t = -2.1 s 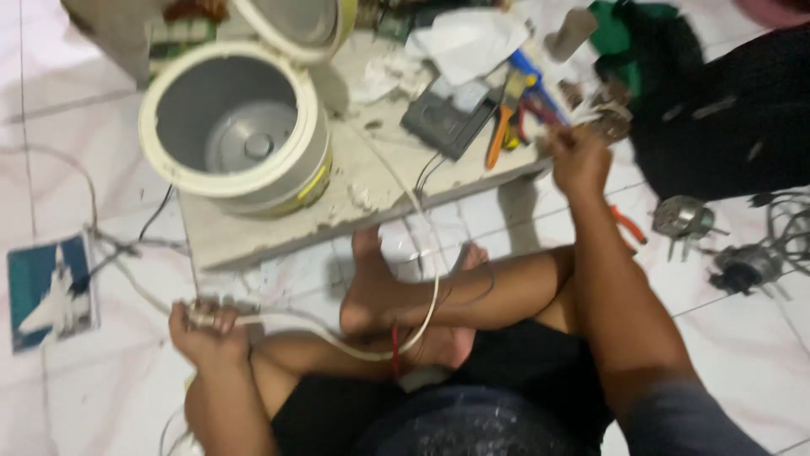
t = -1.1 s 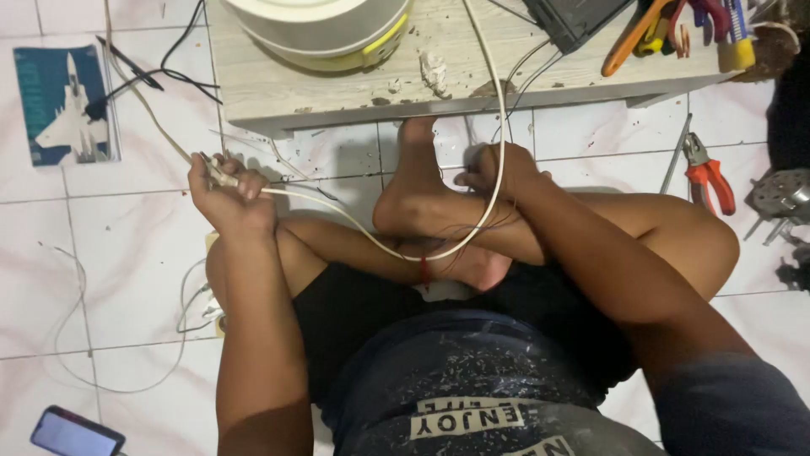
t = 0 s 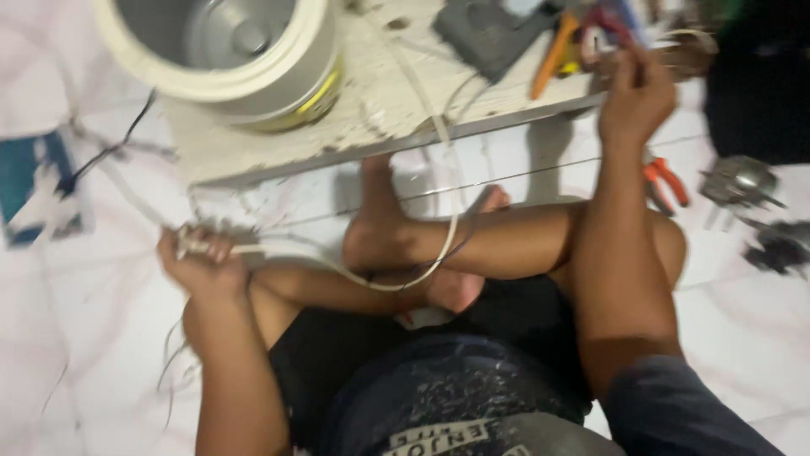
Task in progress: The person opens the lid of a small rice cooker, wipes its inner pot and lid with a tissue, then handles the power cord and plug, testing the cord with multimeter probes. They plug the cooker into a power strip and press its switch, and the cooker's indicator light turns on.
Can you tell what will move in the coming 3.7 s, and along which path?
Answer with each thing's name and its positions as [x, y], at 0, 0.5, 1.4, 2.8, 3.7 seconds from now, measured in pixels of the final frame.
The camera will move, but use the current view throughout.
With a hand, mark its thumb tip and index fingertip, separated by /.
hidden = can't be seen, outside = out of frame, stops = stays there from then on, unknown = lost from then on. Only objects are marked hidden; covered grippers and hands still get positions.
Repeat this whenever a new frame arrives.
white power plug with cord: [196, 244] [196, 249] [174, 242] [428, 265] [308, 269]
red multimeter probe: [405, 313] [405, 313] [405, 313] hidden [471, 283]
left hand: [163, 232]/[182, 235] [159, 247]/[181, 240] [139, 248]/[168, 225] [435, 273]/[442, 266] [347, 325]/[361, 243]
right hand: [622, 62]/[624, 50] [553, 88]/[547, 85] [472, 197]/[463, 199] [525, 172]/[492, 188] [431, 332]/[435, 290]

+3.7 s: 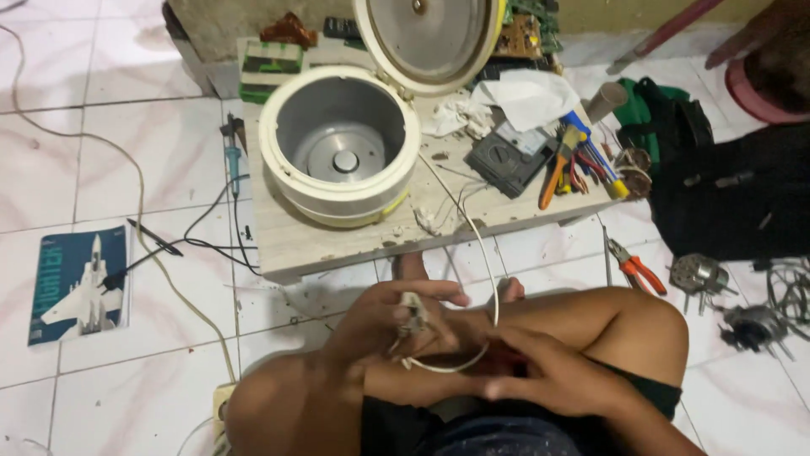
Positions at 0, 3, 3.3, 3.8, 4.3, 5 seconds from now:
white power plug with cord: [411, 317] [348, 268] [379, 280] [397, 284] [411, 296] [423, 294]
red multimeter probe: [504, 360] [575, 288] [533, 278] [482, 285] [471, 280] [470, 291]
black multimeter probe: hidden [541, 302] [499, 319] [486, 300] [472, 298] [451, 287]
left hand: [446, 363]/[452, 297] [356, 273]/[356, 251] [392, 287]/[388, 259] [414, 288]/[408, 269] [427, 302]/[427, 287] [439, 308]/[436, 300]
right hand: [493, 389]/[488, 354] [594, 303]/[563, 299] [524, 303]/[507, 304] [478, 316]/[470, 299] [462, 308]/[459, 292] [459, 291]/[445, 278]

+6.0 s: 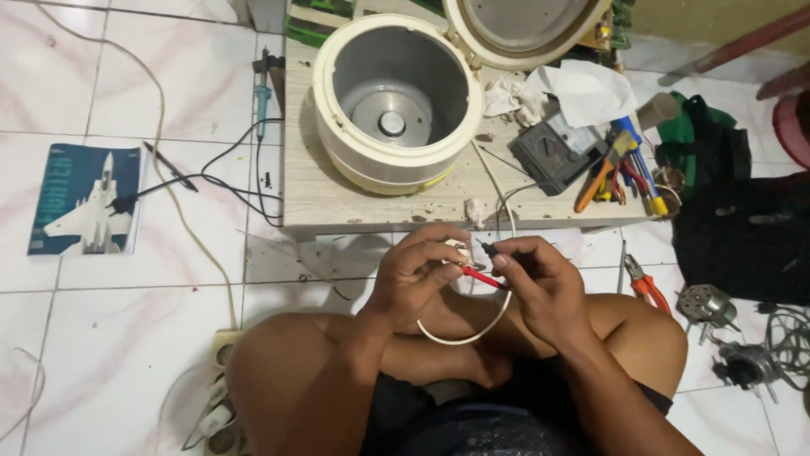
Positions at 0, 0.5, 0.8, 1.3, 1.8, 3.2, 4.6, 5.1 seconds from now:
white power plug with cord: [456, 251] [463, 260] [453, 261] [449, 256] [447, 245] [469, 272] [374, 309] [457, 338]
red multimeter probe: [482, 277] [485, 287] [483, 287] [482, 279] [478, 266] [492, 297] [401, 332] [487, 367]
black multimeter probe: [491, 252] [480, 261] [487, 267] [483, 260] [480, 248] [499, 277] [404, 317] [503, 344]
white tissue sheet: [590, 92] [590, 92] [590, 92] [587, 94] [616, 53] hidden [618, 44] [618, 44]
left hand: [461, 271]/[463, 262] [472, 276]/[472, 270] [466, 275]/[467, 268] [456, 274]/[458, 262] [455, 262]/[457, 249] [474, 287]/[475, 279] [368, 317]/[372, 308] [457, 356]/[464, 347]
right hand: [496, 264]/[497, 249] [487, 273]/[484, 258] [524, 234]/[524, 220] [606, 111]/[622, 70] [626, 63]/[634, 49] [500, 290]/[494, 273] [598, 365]/[580, 346] [534, 362]/[522, 341]

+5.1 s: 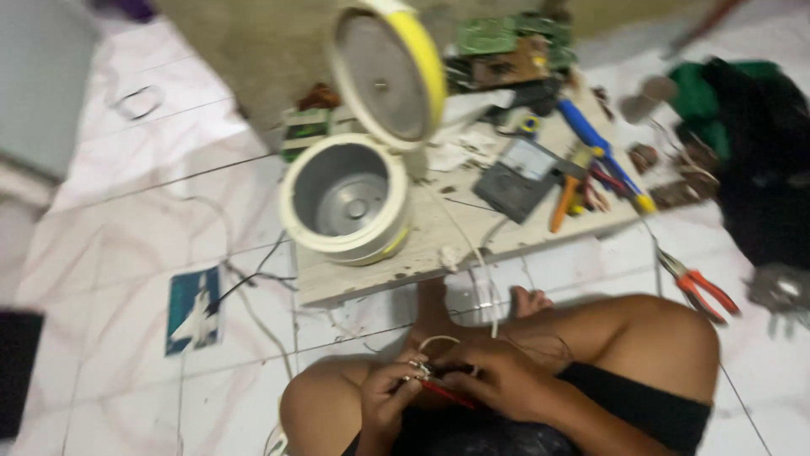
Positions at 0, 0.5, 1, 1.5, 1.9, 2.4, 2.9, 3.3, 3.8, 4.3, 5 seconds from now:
white power plug with cord: [416, 371] [407, 361] [333, 355] [340, 341] [342, 330] [345, 346] [353, 337] [379, 347] [278, 374] [340, 384] [463, 359]
red multimeter probe: [448, 394] [433, 382] [341, 364] [345, 351] [346, 342] [348, 360] [361, 348] [398, 352] hidden hidden hidden
black multimeter probe: [443, 371] [430, 364] [410, 168] [396, 149] [378, 169] [370, 212] [362, 256] [444, 350] hidden hidden hidden
left hand: [418, 387]/[423, 378] [408, 378]/[410, 367] [331, 359]/[330, 337] [319, 350]/[324, 338] [342, 345]/[340, 322] [327, 358]/[332, 344] [348, 350]/[344, 333] [373, 354]/[371, 346] [282, 379]/[271, 364] [339, 393]/[333, 380] [271, 432]/[272, 409]
right hand: [451, 384]/[439, 367] [439, 369]/[432, 362] [397, 160]/[395, 151] [395, 137]/[394, 133] [373, 159]/[375, 150] [342, 228]/[340, 229] [358, 264]/[347, 255] [404, 368]/[409, 358] [401, 307]/[411, 301] [493, 337]/[491, 297] [480, 382]/[474, 365]

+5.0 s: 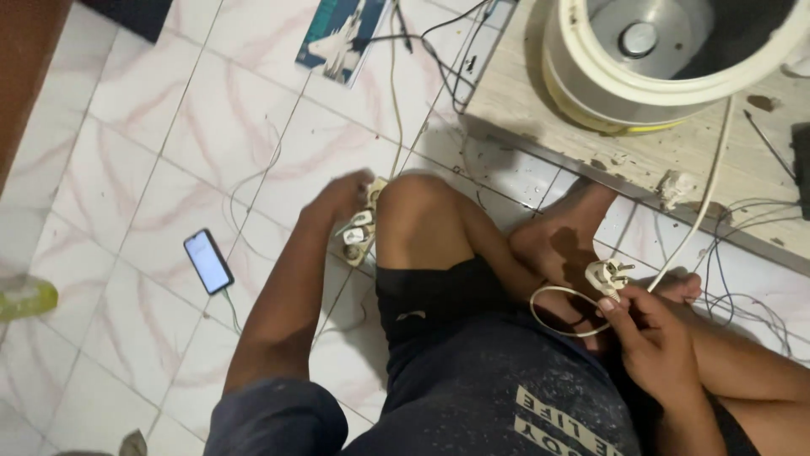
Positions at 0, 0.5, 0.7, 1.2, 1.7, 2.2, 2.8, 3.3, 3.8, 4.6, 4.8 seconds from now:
white and yellow rice cooker: [664, 53] [664, 53] [664, 53] [664, 53] [664, 53] [664, 53] [664, 53] [664, 53] outside outside outside
white power plug with cord: [606, 277] [615, 264] [611, 261] [592, 270] [608, 272] [617, 246] [628, 224] [434, 205] [382, 191] [426, 203] [438, 189]
beige power strip: [362, 224] [365, 232] [365, 232] [371, 206] [373, 165] [392, 152] [384, 132] [363, 147] stops
left hand: [362, 197]/[370, 178] [308, 208]/[300, 226] [313, 281]/[312, 268] [359, 241]/[345, 230] [306, 190]/[294, 178] [390, 161]/[376, 146] [388, 142]/[374, 117] [454, 204]/[487, 227] [395, 200]/[408, 184] [452, 212]/[453, 223] [427, 203]/[416, 188]
right hand: [611, 310]/[613, 290] [616, 301]/[615, 277] [613, 300]/[610, 274] [597, 313]/[599, 281] [612, 311]/[608, 289] [613, 283]/[610, 264] [618, 256]/[612, 238] [538, 230]/[522, 192] [612, 96]/[642, 63] [462, 220]/[469, 212] [466, 205]/[469, 184]

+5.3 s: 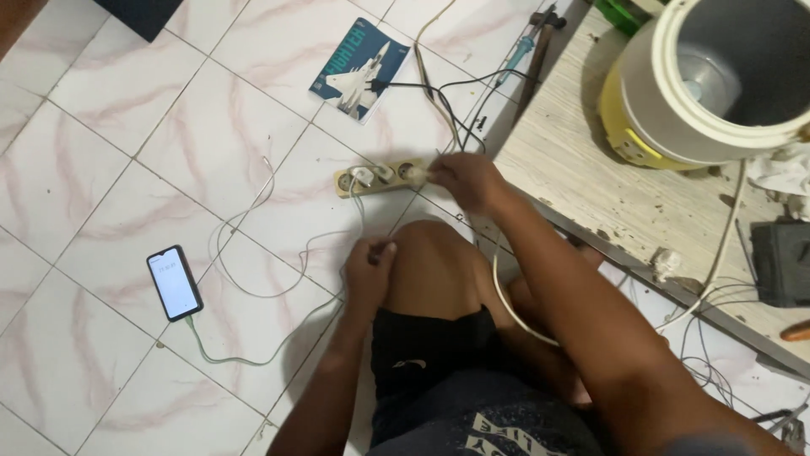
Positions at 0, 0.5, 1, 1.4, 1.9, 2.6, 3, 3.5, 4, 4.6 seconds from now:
white and yellow rice cooker: [709, 82] [709, 82] [709, 82] [709, 82] [709, 82] [709, 82] [709, 82] [709, 82] [725, 58] outside
white power plug with cord: [419, 174] [401, 164] [403, 172] [404, 173] [408, 171] [419, 171] [426, 170] stops
left hand: [393, 244]/[385, 240] [377, 285]/[372, 280] [379, 290]/[376, 282] [380, 289]/[379, 282] [378, 296]/[376, 299] [389, 288]/[382, 293] [389, 286]/[384, 284] [411, 239]/[406, 234] [459, 239]/[450, 219] [459, 241]/[449, 221]
right hand: [433, 178]/[433, 174] [409, 161]/[412, 157] [409, 168]/[409, 163] [409, 170]/[408, 164] [405, 168]/[412, 150] [406, 162]/[411, 149] [515, 281]/[525, 282] [707, 328]/[706, 323] outside outside

